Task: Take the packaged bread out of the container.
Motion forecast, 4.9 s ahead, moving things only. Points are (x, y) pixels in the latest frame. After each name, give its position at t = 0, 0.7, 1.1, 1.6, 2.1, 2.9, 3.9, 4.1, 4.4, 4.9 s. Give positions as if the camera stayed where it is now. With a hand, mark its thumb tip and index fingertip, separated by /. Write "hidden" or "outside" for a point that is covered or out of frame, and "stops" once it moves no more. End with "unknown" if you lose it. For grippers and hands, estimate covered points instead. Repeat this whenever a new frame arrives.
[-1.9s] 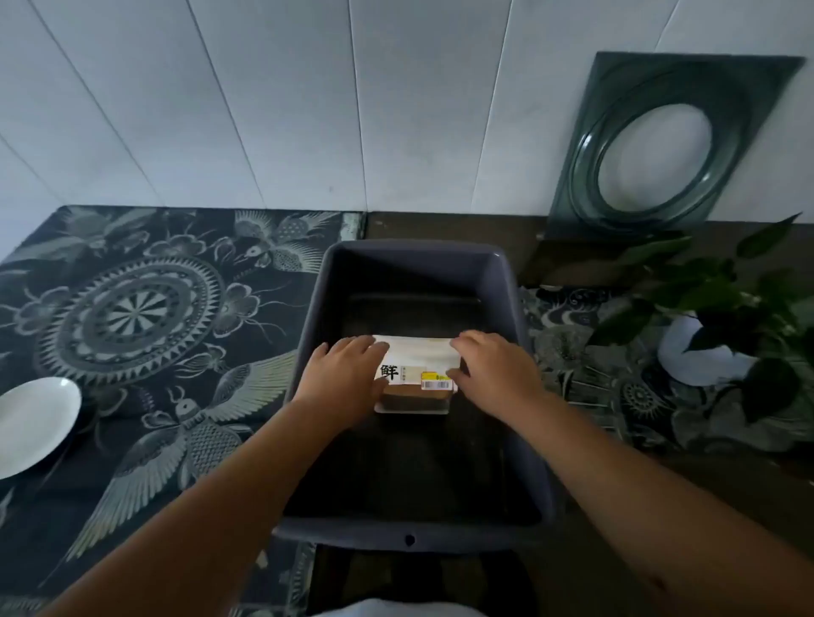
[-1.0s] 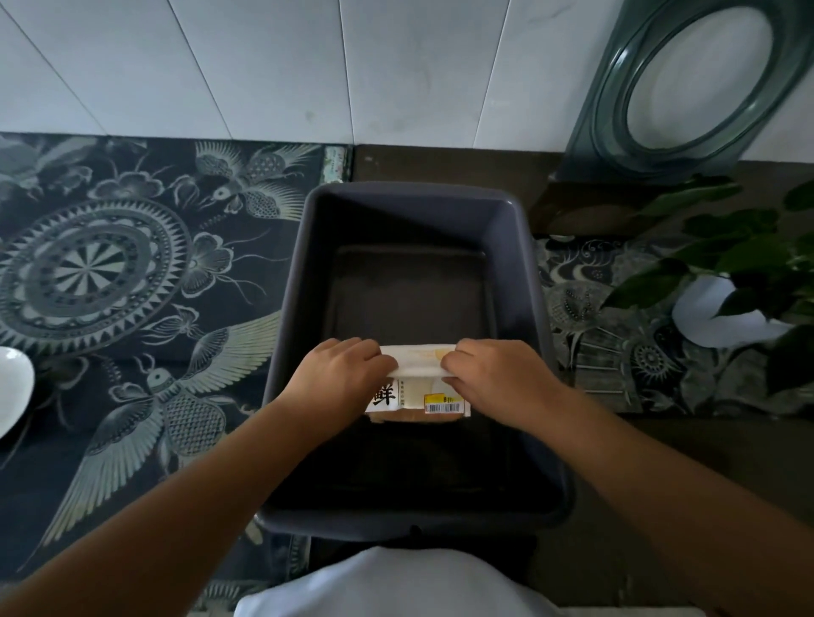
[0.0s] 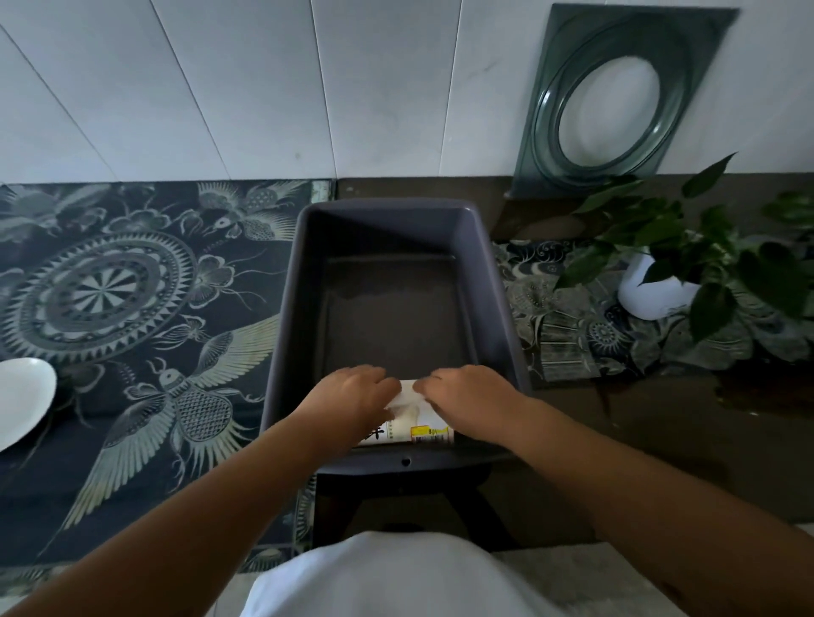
white paper bread bag: (408, 415) (402, 417) (399, 415) (398, 415) (399, 407) (410, 393) (397, 355) (402, 357) stops
left hand: (384, 419)/(386, 396) (382, 403)/(390, 386) (395, 388)/(396, 376) (381, 398)/(391, 382) (385, 385)/(398, 379) (387, 401)/(394, 387) (363, 405)/(376, 378) (356, 383)/(368, 366) (382, 387)/(364, 359) (378, 365)/(377, 342)
right hand: (432, 393)/(418, 386) (410, 388)/(412, 385) (410, 382)/(417, 381) (407, 400)/(407, 380) (414, 378)/(422, 390) (407, 357)/(405, 366) (407, 364)/(411, 346) (417, 371)/(442, 356) (421, 339)/(459, 354) (437, 387)/(410, 328)

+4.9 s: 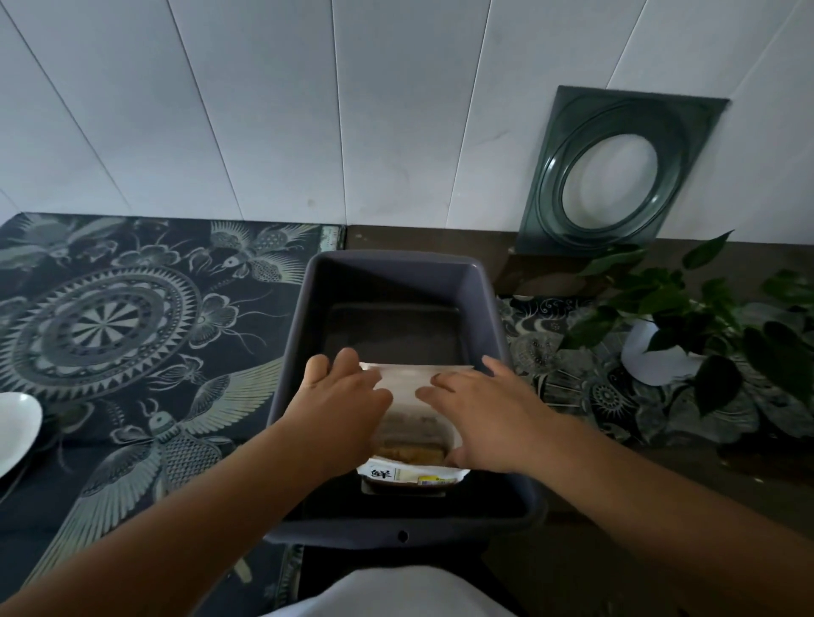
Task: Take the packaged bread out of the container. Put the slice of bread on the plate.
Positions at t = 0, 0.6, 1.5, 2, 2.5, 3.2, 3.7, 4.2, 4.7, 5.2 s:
white paper bread bag: (411, 430) (401, 441) (403, 450) (413, 447) (396, 461) (347, 505) stops
stack of bread slices: (412, 454) (412, 454) hidden hidden (386, 435) (456, 356) (427, 393) (358, 429) (273, 511) outside
left hand: (381, 430)/(381, 405) (393, 471)/(391, 396) (375, 494)/(373, 438) (386, 483)/(385, 402) (396, 470)/(386, 374) (439, 380)/(422, 308) (396, 390)/(395, 338) (322, 415)/(340, 394) (220, 530)/(233, 513) outside
right hand: (441, 457)/(415, 392) (425, 430)/(410, 412) (375, 458)/(373, 431) (367, 446)/(371, 429) (398, 434)/(395, 416) (436, 361)/(408, 299) (520, 425)/(488, 338) (374, 433)/(386, 392) (291, 491)/(288, 457) outside

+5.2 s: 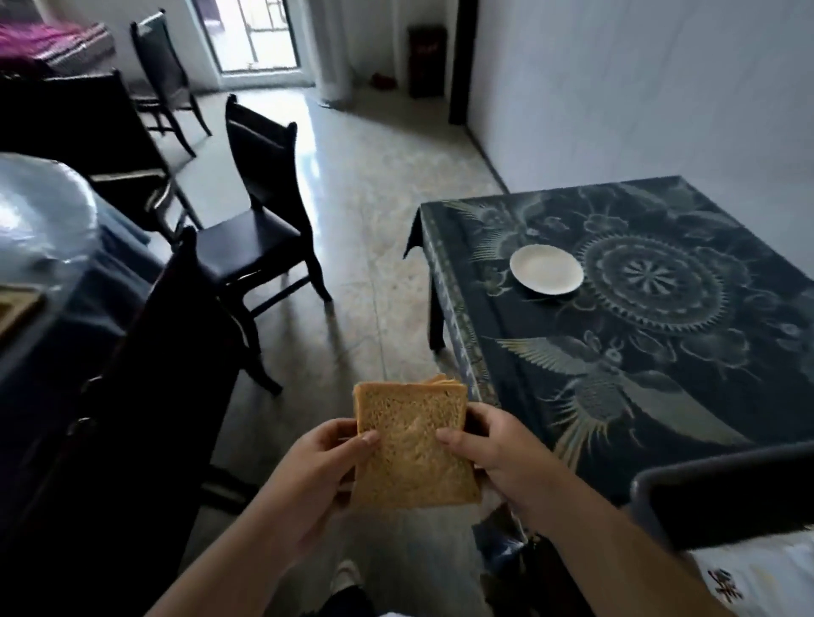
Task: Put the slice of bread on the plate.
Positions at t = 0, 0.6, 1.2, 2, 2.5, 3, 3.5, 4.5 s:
stack of bread slices: (412, 443) (308, 353) (348, 239) (424, 183) (497, 230) (545, 243) (565, 256) (565, 261)
left hand: (383, 439)/(387, 433) (275, 340)/(286, 346) (326, 222)/(330, 234) (416, 172)/(425, 171) (497, 212)/(505, 212) (538, 234)/(549, 237) (560, 248)/(567, 249) (560, 253)/(566, 249)
right hand: (432, 427)/(432, 417) (325, 349)/(339, 339) (362, 237)/(368, 234) (427, 178)/(442, 191) (501, 240)/(517, 246) (548, 245)/(563, 252) (569, 255)/(581, 265) (562, 262)/(579, 276)

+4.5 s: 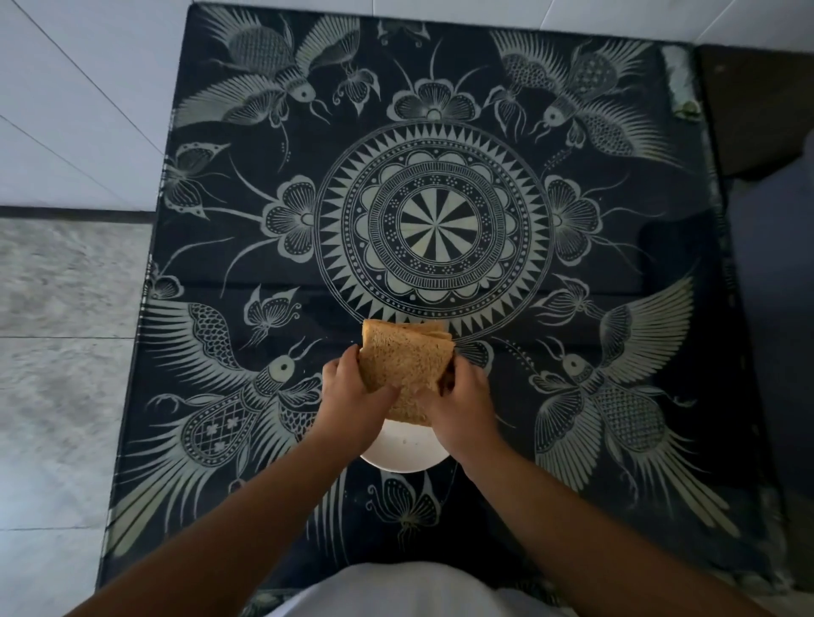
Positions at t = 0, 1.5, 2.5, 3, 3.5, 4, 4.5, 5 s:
stack of bread slices: (404, 370) (404, 385) (403, 404) (404, 408) (405, 409) (406, 420) stops
left hand: (393, 380)/(360, 342) (390, 411)/(361, 370) (385, 451)/(369, 410) (389, 465)/(371, 419) (381, 466)/(371, 424) (374, 409)/(390, 381) (380, 419)/(381, 379) (395, 436)/(390, 392)
right hand: (413, 384)/(436, 354) (422, 408)/(448, 371) (416, 448)/(428, 421) (419, 456)/(433, 419) (420, 457)/(435, 423) (445, 399)/(432, 372) (429, 410)/(438, 368) (431, 420)/(427, 396)

